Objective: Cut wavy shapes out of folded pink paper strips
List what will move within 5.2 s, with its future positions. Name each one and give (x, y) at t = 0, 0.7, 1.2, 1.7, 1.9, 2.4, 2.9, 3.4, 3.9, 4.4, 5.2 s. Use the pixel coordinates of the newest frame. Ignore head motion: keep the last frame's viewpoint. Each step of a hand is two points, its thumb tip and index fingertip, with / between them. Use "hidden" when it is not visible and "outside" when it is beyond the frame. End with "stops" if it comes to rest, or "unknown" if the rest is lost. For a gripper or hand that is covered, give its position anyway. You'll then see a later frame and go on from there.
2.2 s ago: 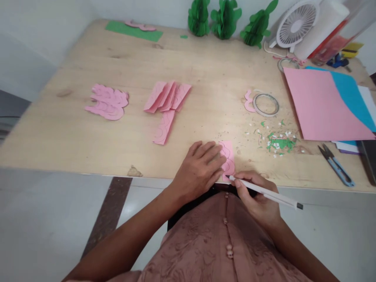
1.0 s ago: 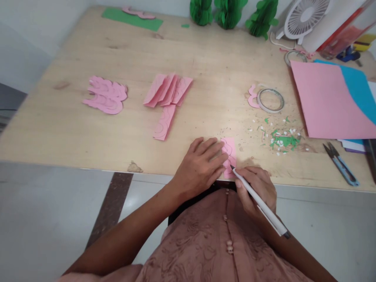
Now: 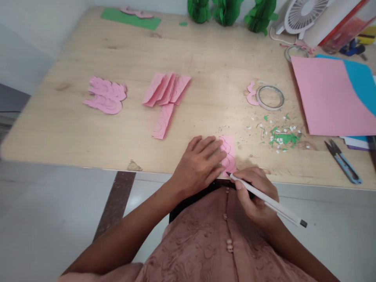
white pen with dark tip: (267, 200) (260, 201) (259, 201) (261, 201) (261, 200) (261, 200) (260, 201) (262, 200) (263, 200) (267, 200) (270, 200)

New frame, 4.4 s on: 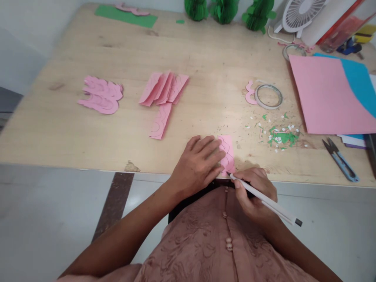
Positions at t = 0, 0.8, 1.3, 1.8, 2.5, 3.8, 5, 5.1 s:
white pen with dark tip: (266, 200) (269, 199) (271, 199) (271, 197) (272, 194) (270, 190) (254, 201) (254, 200)
right hand: (239, 180)/(233, 180) (242, 179)/(237, 179) (242, 179)/(239, 178) (244, 177)/(240, 177) (245, 174)/(241, 174) (245, 171)/(241, 171) (236, 177)/(230, 167) (236, 177)/(230, 167)

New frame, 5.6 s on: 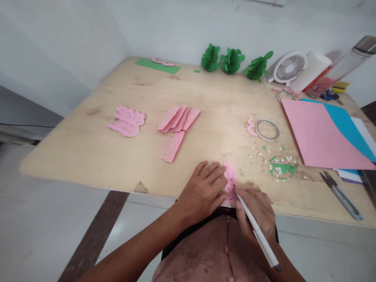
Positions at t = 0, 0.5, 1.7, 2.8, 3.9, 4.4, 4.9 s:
white pen with dark tip: (257, 228) (255, 229) (255, 230) (255, 230) (268, 209) (253, 191) (249, 191)
left hand: (226, 193)/(226, 185) (226, 193)/(226, 186) (222, 194)/(224, 185) (220, 198)/(223, 186) stops
right hand: (240, 202)/(236, 193) (239, 202)/(235, 192) (239, 201)/(235, 191) (239, 201)/(235, 190) (241, 191)/(235, 183) (232, 178)/(230, 176) (232, 179)/(228, 175)

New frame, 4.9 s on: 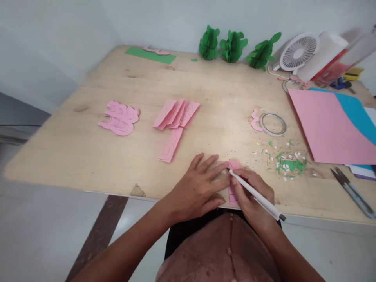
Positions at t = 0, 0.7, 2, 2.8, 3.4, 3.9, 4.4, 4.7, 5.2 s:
white pen with dark tip: (256, 193) (255, 196) (259, 201) (261, 207) (263, 210) (270, 199) (267, 192) stops
right hand: (237, 180)/(233, 176) (238, 181)/(232, 177) (239, 184)/(235, 179) (241, 188)/(237, 182) (242, 191)/(238, 185) (241, 184)/(239, 182) (239, 181)/(236, 181) stops

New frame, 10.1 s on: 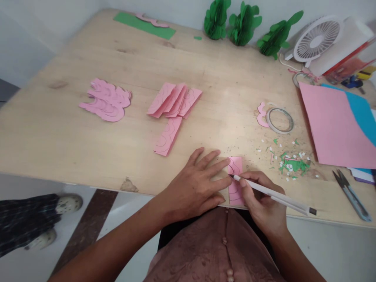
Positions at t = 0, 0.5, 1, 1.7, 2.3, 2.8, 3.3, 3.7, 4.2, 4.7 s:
white pen with dark tip: (274, 194) (275, 194) (277, 195) (266, 235) (264, 232) (263, 231) (279, 227) (273, 230) (271, 230) (277, 226)
right hand: (242, 180)/(240, 181) (242, 180)/(240, 180) (244, 180)/(242, 180) (244, 199)/(239, 190) (244, 200)/(238, 190) (244, 201)/(239, 191) (252, 202)/(244, 192) stops

